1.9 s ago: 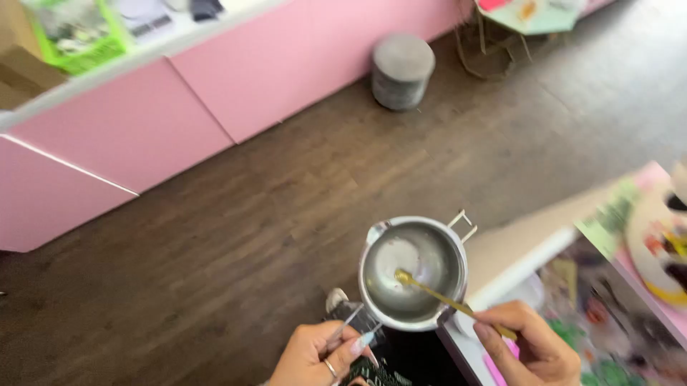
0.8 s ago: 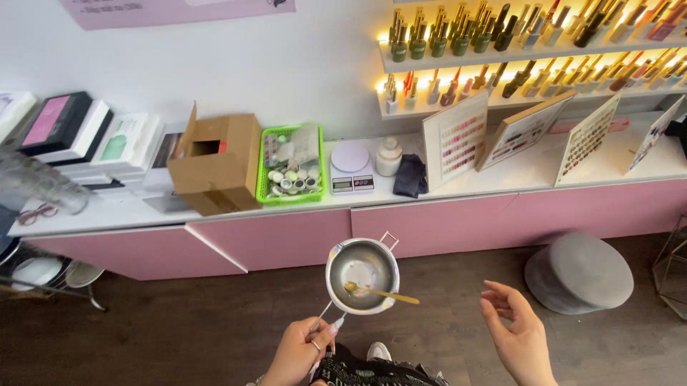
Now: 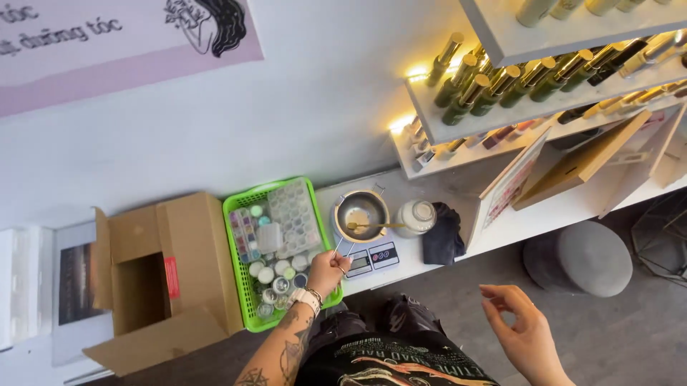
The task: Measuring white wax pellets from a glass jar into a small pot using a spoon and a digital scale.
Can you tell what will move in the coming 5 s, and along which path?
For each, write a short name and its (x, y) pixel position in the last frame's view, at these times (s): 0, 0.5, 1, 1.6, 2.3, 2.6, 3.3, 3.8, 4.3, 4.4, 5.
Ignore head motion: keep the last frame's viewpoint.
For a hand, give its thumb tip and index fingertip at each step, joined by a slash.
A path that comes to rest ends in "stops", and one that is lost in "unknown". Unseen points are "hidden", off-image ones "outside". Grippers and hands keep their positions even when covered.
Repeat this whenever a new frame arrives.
small steel melting pot: (361, 217) (309, 160) (304, 69) stops
long gold spoon: (375, 225) (319, 156) (304, 61) (304, 61) (304, 61) (304, 61) (304, 61) (304, 61) (304, 61) (304, 61) (311, 46)
glass jar of white wax pellets: (412, 220) (412, 220) (350, 120) (369, 112) (374, 118) (373, 131) (325, 145) (292, 147) (270, 142) (265, 140) (272, 130)
glass jar lid: (421, 214) (421, 214) (359, 114) (377, 107) (389, 117) (386, 128) (325, 106) (271, 108) (237, 111) (232, 109) (241, 108)
left hand: (353, 258)/(346, 265) (322, 221)/(305, 223) (295, 170)/(274, 164) (299, 150)/(275, 135) (351, 159)/(339, 138) (372, 165)/(363, 92) (333, 182)/(328, 114) (308, 179)/(283, 118) (300, 164)/(254, 117) (293, 162)/(248, 116) (295, 151)/(252, 108)
right hand: (486, 302)/(483, 287) (415, 207)/(408, 196) (358, 135)/(363, 97) (360, 126)/(382, 88) (373, 132)/(390, 98) (370, 149)/(384, 103) (329, 96)/(321, 99) (277, 90)/(271, 112) (379, 124)/(381, 129) (374, 134)/(376, 137) (370, 76)/(365, 80)

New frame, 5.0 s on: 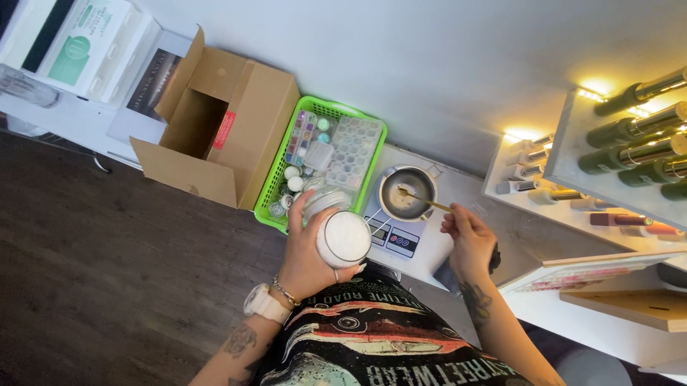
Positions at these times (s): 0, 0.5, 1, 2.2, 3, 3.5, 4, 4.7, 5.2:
long gold spoon: (427, 202) (401, 227) (401, 240) (391, 234) (381, 233) (400, 251) (426, 234) (461, 199) (451, 197)
glass jar of white wax pellets: (343, 238) (361, 232) (363, 237) (340, 247) (335, 248) (367, 243) (378, 232) (372, 213) (369, 212)
glass jar lid: (326, 204) (348, 194) (349, 193) (324, 198) (320, 202) (350, 201) (364, 195) (355, 181) (351, 181)
left hand: (355, 268)/(336, 210) (370, 263)/(358, 204) (377, 272)/(361, 203) (360, 278)/(336, 210) (354, 279)/(331, 214) (374, 275)/(362, 211) (383, 263)/(375, 204) (378, 241)/(364, 188) (374, 240)/(360, 188)
right hand: (460, 209)/(452, 207) (414, 236)/(405, 227) (443, 264)/(424, 226) (404, 276)/(396, 240) (401, 265)/(403, 245) (434, 232)/(417, 233) (458, 222)/(440, 223) (492, 200)/(473, 201) (465, 211)/(456, 207)

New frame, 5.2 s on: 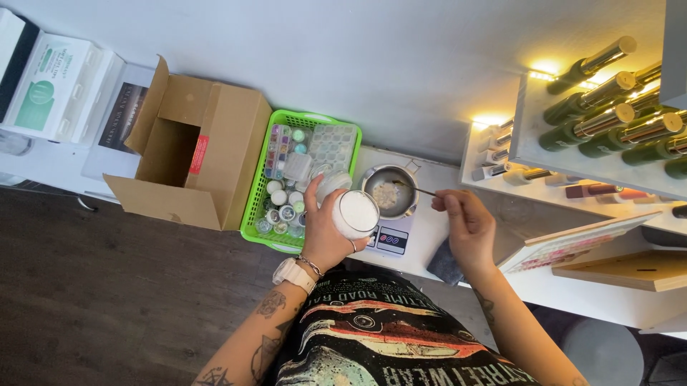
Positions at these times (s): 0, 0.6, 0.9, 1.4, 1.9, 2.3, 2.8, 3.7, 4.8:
long gold spoon: (419, 191) (400, 217) (401, 215) (427, 192) (417, 193) (406, 216) (411, 209) (409, 206) (424, 197)
glass jar of white wax pellets: (355, 213) (369, 221) (367, 220) (361, 213) (357, 214) (369, 218) (372, 215) (362, 214) (367, 212)
glass jar lid: (334, 186) (350, 187) (348, 187) (340, 184) (336, 186) (349, 184) (352, 182) (340, 183) (345, 183)
left hand: (365, 240)/(344, 191) (377, 250)/(360, 195) (376, 248)/(359, 195) (371, 240)/(351, 191) (367, 240)/(346, 192) (376, 245)/(359, 192) (380, 244)/(364, 190) (371, 240)/(349, 191) (377, 240)/(355, 189)
right hand: (447, 199)/(438, 197) (437, 208)/(421, 211) (447, 203)/(431, 207) (471, 190)/(456, 191) (453, 200)/(443, 198) (440, 206)/(426, 211) (455, 197)/(440, 202) (446, 207)/(434, 207) (470, 189)/(453, 194)

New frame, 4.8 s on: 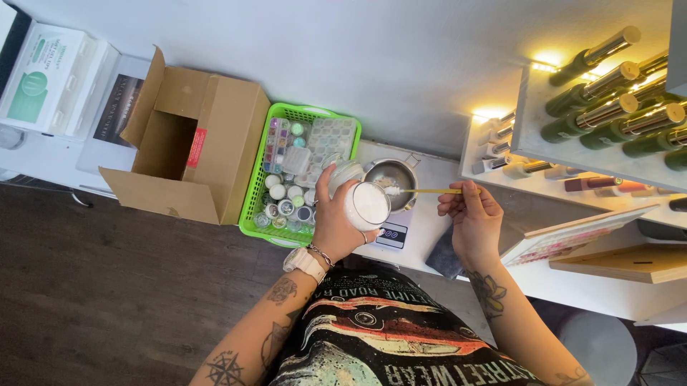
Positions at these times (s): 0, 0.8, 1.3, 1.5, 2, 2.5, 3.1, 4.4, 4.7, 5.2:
long gold spoon: (424, 191) (401, 200) (405, 210) (405, 207) (421, 185) (415, 196) (409, 212) (409, 198) (403, 208) (408, 207)
right hand: (471, 183)/(454, 188) (437, 201)/(424, 201) (440, 202)/(424, 205) (447, 198)/(431, 201) (455, 187)/(443, 187) (455, 196)/(442, 195) (447, 198)/(431, 205) (449, 195)/(437, 196) (440, 197)/(424, 203) (444, 193)/(429, 199)

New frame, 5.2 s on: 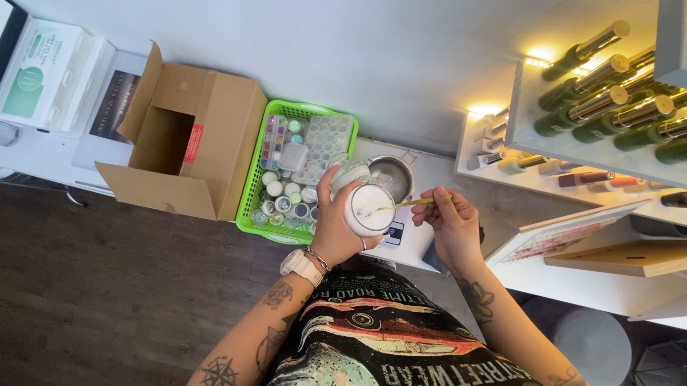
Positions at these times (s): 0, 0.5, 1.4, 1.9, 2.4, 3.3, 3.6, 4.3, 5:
long gold spoon: (405, 204) (426, 183) (400, 202) (403, 204) (424, 183) (400, 201) (400, 205) (420, 183) (405, 198)
glass jar lid: (350, 176) (336, 176) (344, 176) (348, 175) (340, 176) (345, 177) (348, 177) (338, 176) (338, 178)
right hand: (441, 190)/(426, 196) (472, 176)/(455, 181) (438, 188)/(425, 195) (440, 188)/(425, 194) (471, 172)/(455, 179) (436, 192)/(422, 196) (432, 192)/(416, 198) (466, 175)/(449, 180) (443, 193)/(430, 195)

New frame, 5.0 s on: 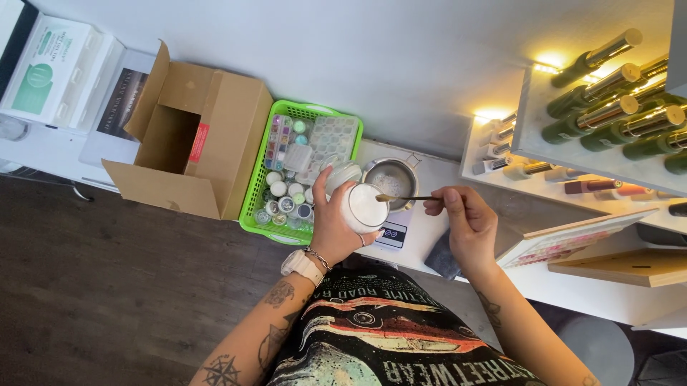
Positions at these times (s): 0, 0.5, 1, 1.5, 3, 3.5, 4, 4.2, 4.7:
long gold spoon: (411, 198) (406, 207) (412, 198) (415, 178) (414, 196) (406, 179) (414, 197) (404, 206) (409, 203)
glass jar of white wax pellets: (365, 208) (372, 210) (372, 206) (360, 206) (374, 205) (358, 204) (368, 207) (380, 210) (378, 210)
glass jar lid: (343, 177) (352, 177) (350, 176) (338, 178) (353, 174) (335, 177) (348, 176) (360, 174) (358, 176)
left hand: (378, 233)/(353, 184) (381, 238)/(363, 184) (382, 234)/(360, 183) (375, 232)/(348, 183) (384, 233)/(363, 181) (373, 231)/(348, 183) (380, 235)/(358, 183) (388, 239)/(371, 184) (387, 239)/(369, 185)
right hand: (449, 194)/(436, 196) (441, 194)/(425, 201) (457, 184)/(441, 190) (445, 183)/(438, 182) (461, 178)/(444, 186) (428, 186)/(424, 184) (461, 191)/(444, 192) (444, 197)/(426, 201) (456, 188)/(439, 195)

